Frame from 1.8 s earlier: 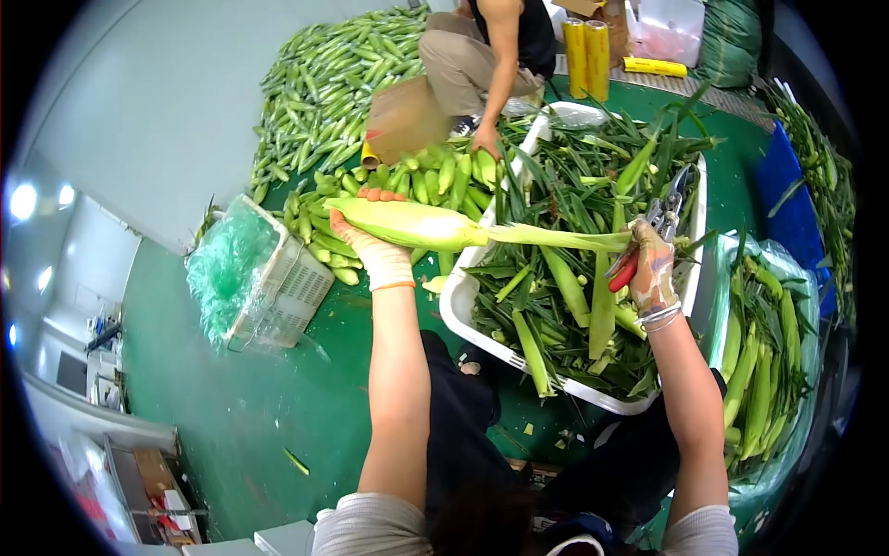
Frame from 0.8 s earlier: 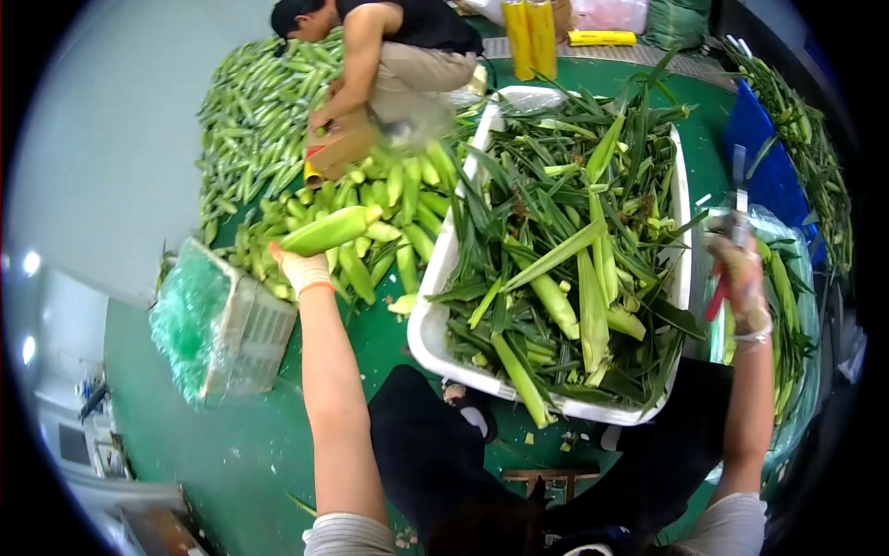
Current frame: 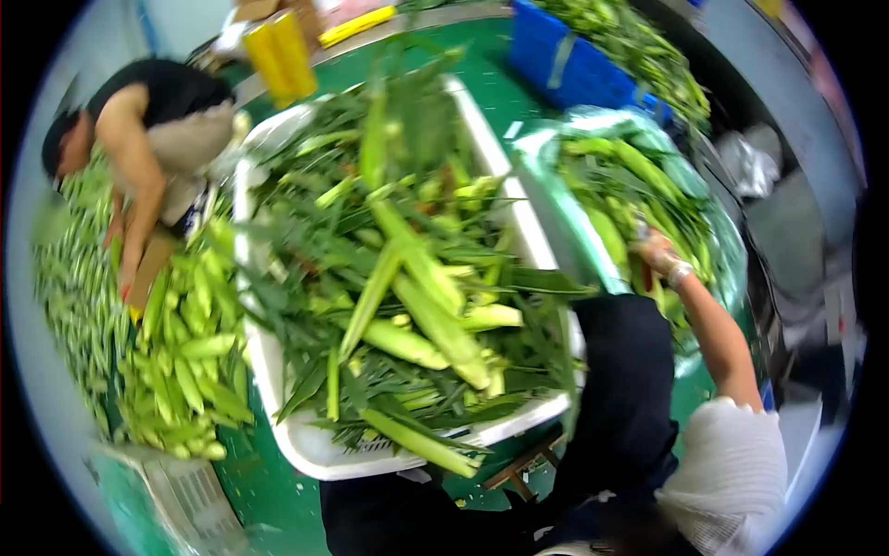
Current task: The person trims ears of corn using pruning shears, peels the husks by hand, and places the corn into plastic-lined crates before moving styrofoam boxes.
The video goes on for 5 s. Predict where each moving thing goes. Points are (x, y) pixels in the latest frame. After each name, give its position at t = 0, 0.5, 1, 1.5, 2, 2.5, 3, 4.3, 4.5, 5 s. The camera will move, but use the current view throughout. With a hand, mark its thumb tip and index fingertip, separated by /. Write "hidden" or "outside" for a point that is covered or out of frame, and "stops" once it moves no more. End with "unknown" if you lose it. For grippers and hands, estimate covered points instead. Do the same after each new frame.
red-handled pruning shears: (643, 247) (653, 260) (696, 333) (689, 400) (675, 459) (654, 252) (458, 393) (401, 334) (428, 330) (458, 223)
ear of corn: hidden hidden (639, 266) (639, 266) (639, 266) (633, 246) (333, 350) (283, 310) (248, 320) (241, 366)
left hand: (317, 476)/(321, 469) (366, 528)/(370, 524) (329, 512)/(330, 505) (323, 451)/(324, 452) (331, 518)/(335, 519) (227, 549)/(226, 525) (245, 364)/(279, 336) (163, 351)/(179, 366) (137, 355)/(157, 378) (134, 357)/(176, 343)
right hand: (632, 250)/(642, 238) (638, 246)/(639, 247) (674, 349)/(695, 332) (602, 479)/(617, 458) (668, 467)/(675, 465) (647, 276)/(660, 261) (473, 376)/(468, 347) (379, 366)/(389, 342) (402, 350)/(418, 340) (424, 255)/(450, 222)

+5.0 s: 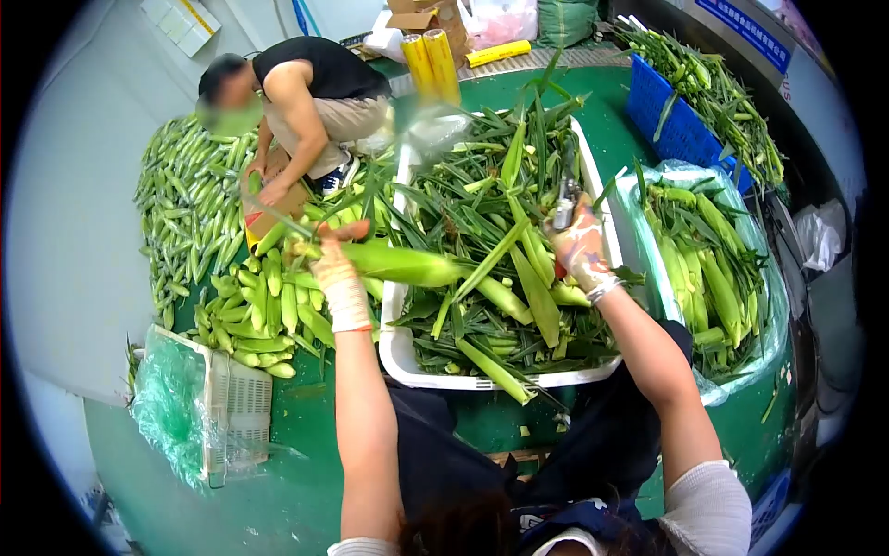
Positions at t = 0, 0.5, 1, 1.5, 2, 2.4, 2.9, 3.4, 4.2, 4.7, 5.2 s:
red-handled pruning shears: (564, 211) (520, 260) (552, 243) (505, 262) (563, 235) (543, 252) (516, 284) (672, 215) (688, 251) (504, 303) (499, 292)
ear of corn: (396, 264) (491, 245) (414, 267) (420, 272) (533, 205) (505, 207) (443, 308) (304, 224) hidden hidden hidden
ear of corn: hidden hidden hidden hidden hidden hidden hidden hidden (632, 231) (389, 227) (427, 241)
left hand: (325, 227)/(356, 233) (459, 248)/(473, 230) (338, 226)/(382, 225) (337, 215)/(393, 221) (460, 245)/(451, 265) (518, 231)/(497, 213) (472, 270)/(479, 282) (266, 219)/(277, 218) (521, 216)/(534, 223) (315, 235)/(331, 230) (360, 240)/(371, 242)
right hand: (540, 225)/(559, 211) (502, 248)/(496, 246) (529, 266)/(538, 252) (486, 281)/(503, 249) (537, 226)/(546, 221) (515, 266)/(543, 232) (501, 311)/(502, 293) (654, 228)/(661, 236) (675, 254)/(652, 247) (486, 330)/(514, 283) (491, 294)/(506, 271)

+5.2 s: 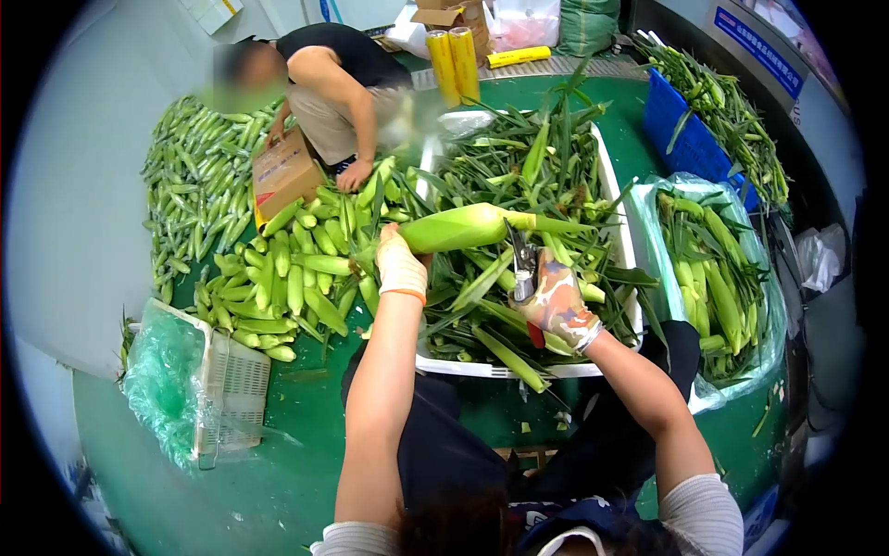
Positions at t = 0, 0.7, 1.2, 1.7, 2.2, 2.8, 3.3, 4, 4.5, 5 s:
red-handled pruning shears: (525, 278) (569, 261) (541, 275) (534, 284) (597, 256) (727, 299) (627, 243) (481, 262) (539, 243) (535, 269)
ear of corn: (451, 228) (474, 246) (491, 252) (487, 257) (385, 249) hidden hidden hidden hidden hidden
ear of corn: hidden hidden hidden hidden hidden hidden (562, 227) (407, 218) (436, 228) (433, 261)
left hand: (385, 221)/(394, 224) (397, 194)/(399, 211) (460, 190)/(466, 198) (501, 268)/(491, 243) (382, 213)/(389, 203) (293, 166)/(300, 163) (540, 195)/(545, 187) (314, 206)/(335, 212) (354, 188)/(389, 192) (385, 183)/(406, 213)
right hand: (518, 279)/(533, 258) (548, 284)/(556, 269) (515, 303)/(523, 272) (521, 313)/(532, 271) (578, 272)/(586, 280) (725, 314)/(739, 308) (620, 279)/(633, 228) (458, 274)/(474, 254) (510, 251)/(526, 241) (518, 292)/(538, 256)

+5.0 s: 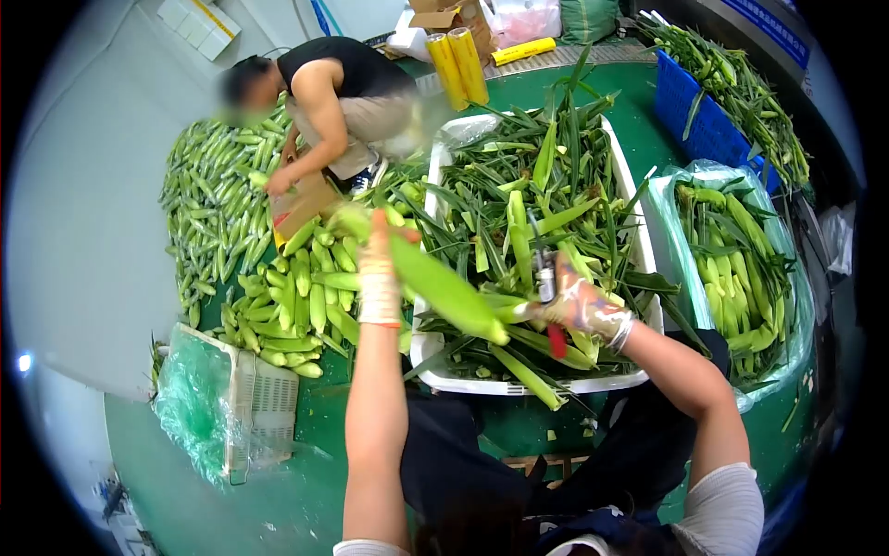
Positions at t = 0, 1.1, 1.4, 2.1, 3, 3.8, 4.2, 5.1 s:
red-handled pruning shears: (546, 285) (601, 266) (735, 246) (773, 285) (598, 283) (553, 291) (520, 315) (557, 315)
ear of corn: (438, 285) (394, 285) (336, 227) hidden hidden hidden hidden hidden
ear of corn: hidden hidden hidden (747, 251) (445, 237) (478, 276) (475, 293) (451, 329)
left hand: (380, 211)/(407, 237) (402, 233)/(409, 235) (305, 212)/(314, 211) (472, 218)/(476, 223) (355, 223)/(371, 223) (414, 200)/(440, 209) (479, 250)/(478, 244) (488, 317)/(487, 315)
right hand: (528, 311)/(549, 270) (579, 289)/(590, 298) (723, 253)/(728, 260) (759, 280)/(763, 289) (574, 304)/(589, 267) (526, 320)/(533, 300) (512, 346)/(531, 298) (547, 349)/(549, 327)

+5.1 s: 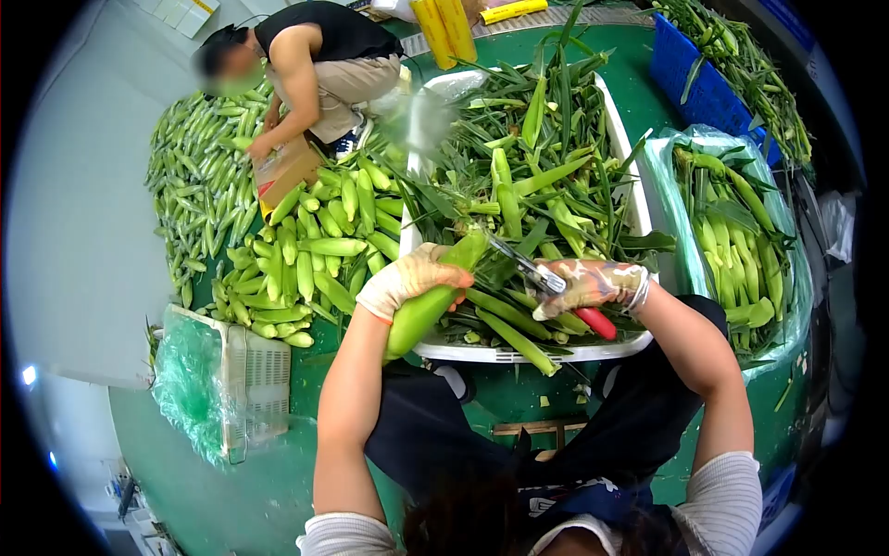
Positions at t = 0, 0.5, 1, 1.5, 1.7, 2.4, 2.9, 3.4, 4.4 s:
red-handled pruning shears: (547, 279) (542, 232) (611, 152) (664, 303) (632, 294) (686, 262) (618, 216) (508, 262) (550, 231)
ear of corn: (433, 295) (441, 293) (357, 251) hidden hidden hidden hidden hidden hidden
ear of corn: hidden hidden hidden (649, 269) (640, 266) (674, 221) (501, 212) (439, 198) (446, 280)
left hand: (472, 282)/(472, 279) (472, 290)/(466, 258) (324, 203)/(339, 205) (303, 148)/(312, 145) (361, 163)/(368, 167) (397, 216)/(400, 217) (444, 158)/(464, 161) (350, 196)/(370, 194) (480, 264)/(481, 254)
right hand: (536, 316)/(538, 293) (514, 250)/(530, 243) (598, 155)/(620, 154) (669, 321)/(671, 317) (639, 306)/(642, 304) (684, 272)/(698, 267) (596, 264)/(627, 216) (486, 284)/(506, 252) (546, 269)/(558, 268)

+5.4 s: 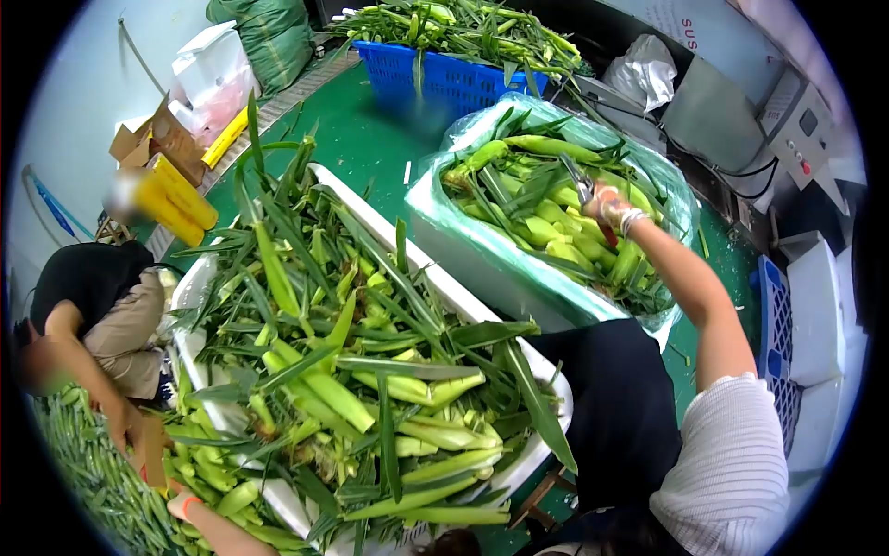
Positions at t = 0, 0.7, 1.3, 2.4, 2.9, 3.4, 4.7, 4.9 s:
red-handled pruning shears: (586, 192) (643, 188) (444, 336) (551, 124) (383, 497) (424, 440) (362, 425) (387, 501)
ear of corn: hidden (613, 192) (355, 404) (290, 473) (266, 464) (279, 467) (293, 541) (323, 531)
left hand: (145, 475)/(148, 463) outside/(236, 547) (225, 379)/(252, 377) (199, 510)/(219, 502) (210, 519)/(220, 510) (201, 506)/(214, 495) (180, 526)/(205, 524) (209, 525)/(241, 488)
right hand: (581, 205)/(592, 197) (630, 200)/(640, 189) (414, 388)/(408, 337) (543, 153)/(558, 133) (382, 538)/(372, 452) (416, 472)/(426, 439) (381, 462)/(387, 419) (395, 541)/(367, 494)

